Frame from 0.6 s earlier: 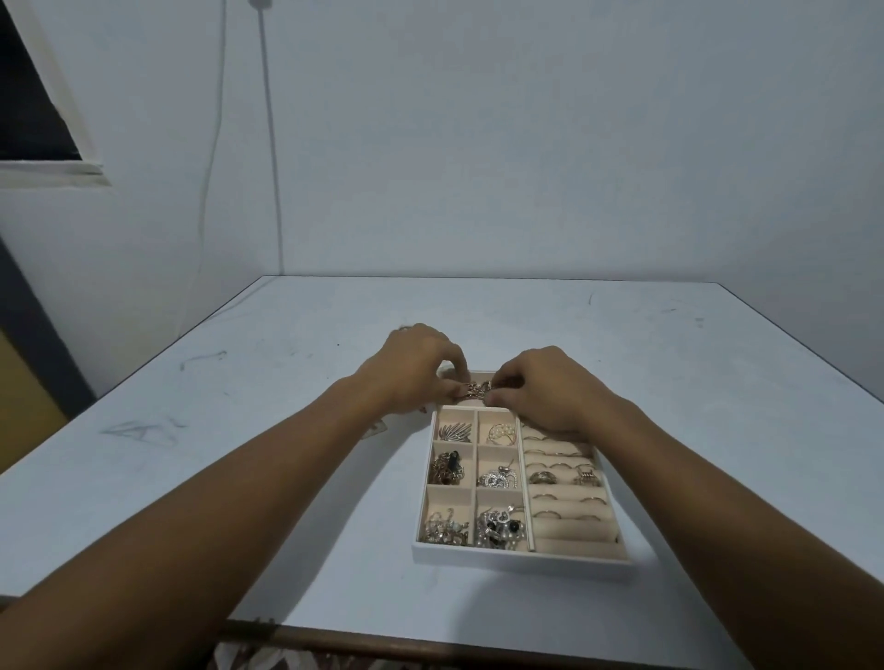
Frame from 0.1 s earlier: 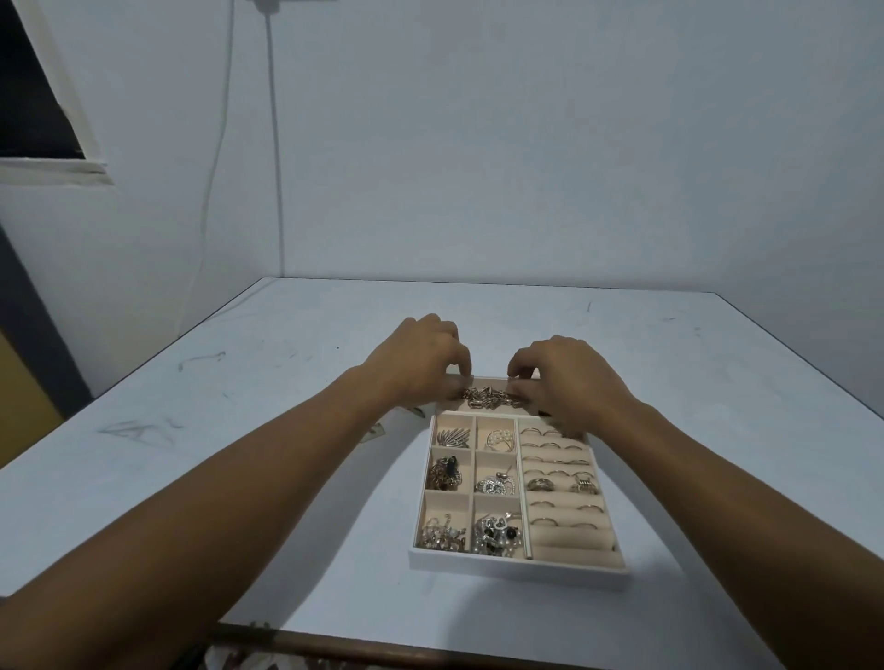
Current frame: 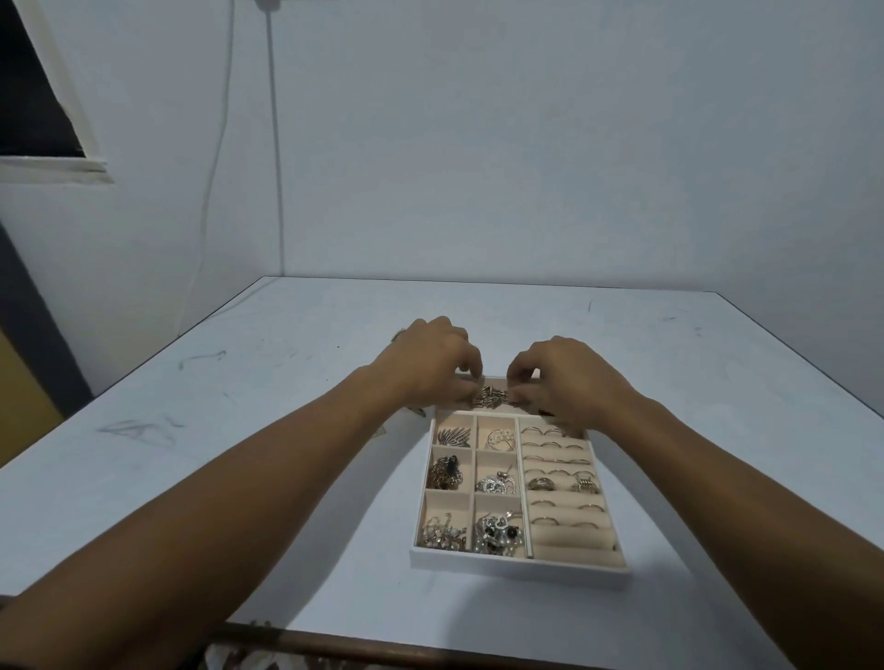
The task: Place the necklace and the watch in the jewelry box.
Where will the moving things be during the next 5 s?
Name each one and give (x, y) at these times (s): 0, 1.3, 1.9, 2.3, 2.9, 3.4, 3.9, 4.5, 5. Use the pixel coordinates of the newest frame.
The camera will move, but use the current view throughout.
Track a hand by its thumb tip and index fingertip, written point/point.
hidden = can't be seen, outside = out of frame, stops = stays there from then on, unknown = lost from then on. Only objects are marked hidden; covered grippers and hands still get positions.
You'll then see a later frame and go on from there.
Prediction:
silver wristwatch with dark dial: hidden hidden hidden (379, 377) hidden hidden hidden (384, 379) (435, 346)
left hand: (487, 385)/(481, 377) (484, 390)/(468, 381) (466, 390)/(466, 381) (499, 390)/(491, 381) (468, 383)/(458, 379) (480, 384)/(470, 379) (430, 368)/(432, 372) (439, 429)/(441, 426) (439, 430)/(441, 418)
right hand: (508, 387)/(510, 386) (509, 389)/(523, 392) (494, 381)/(496, 383) (503, 392)/(500, 388) (529, 384)/(529, 388) (492, 386)/(495, 383) (494, 369)/(484, 371) (383, 381)/(406, 379) (434, 356)/(430, 349)

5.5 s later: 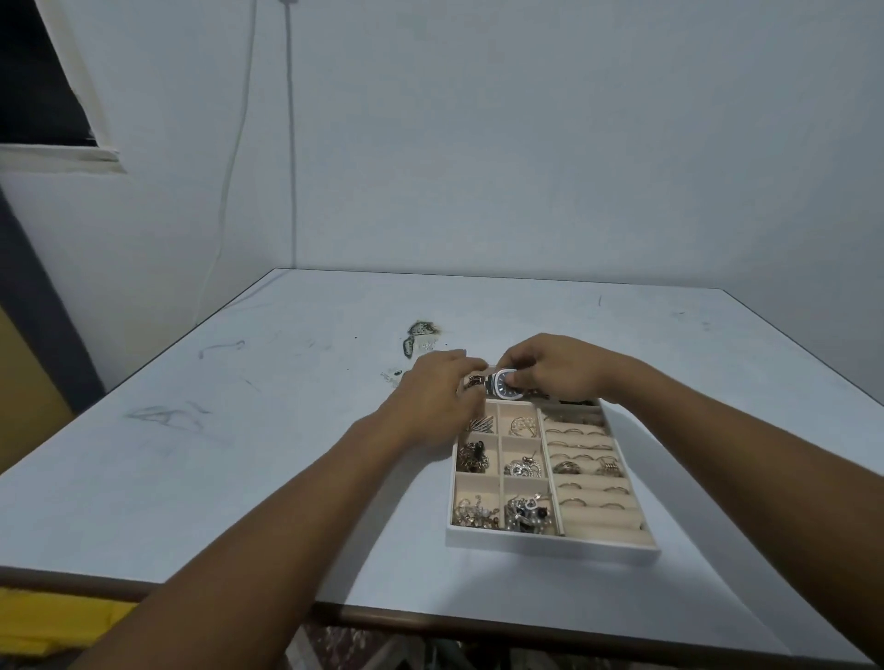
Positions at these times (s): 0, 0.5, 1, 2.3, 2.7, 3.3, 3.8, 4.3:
left hand: (481, 380)/(486, 360) (480, 385)/(468, 408) (493, 385)/(478, 388) (495, 368)/(494, 365) (493, 391)/(481, 389) (486, 384)/(484, 387) (467, 439)/(458, 408) (454, 465)/(469, 492)
right hand: (504, 375)/(498, 387) (523, 383)/(518, 391) (529, 393)/(532, 397) (545, 374)/(538, 383) (536, 389)/(539, 399) (549, 389)/(544, 395) (607, 459)/(609, 399) (627, 477)/(608, 445)

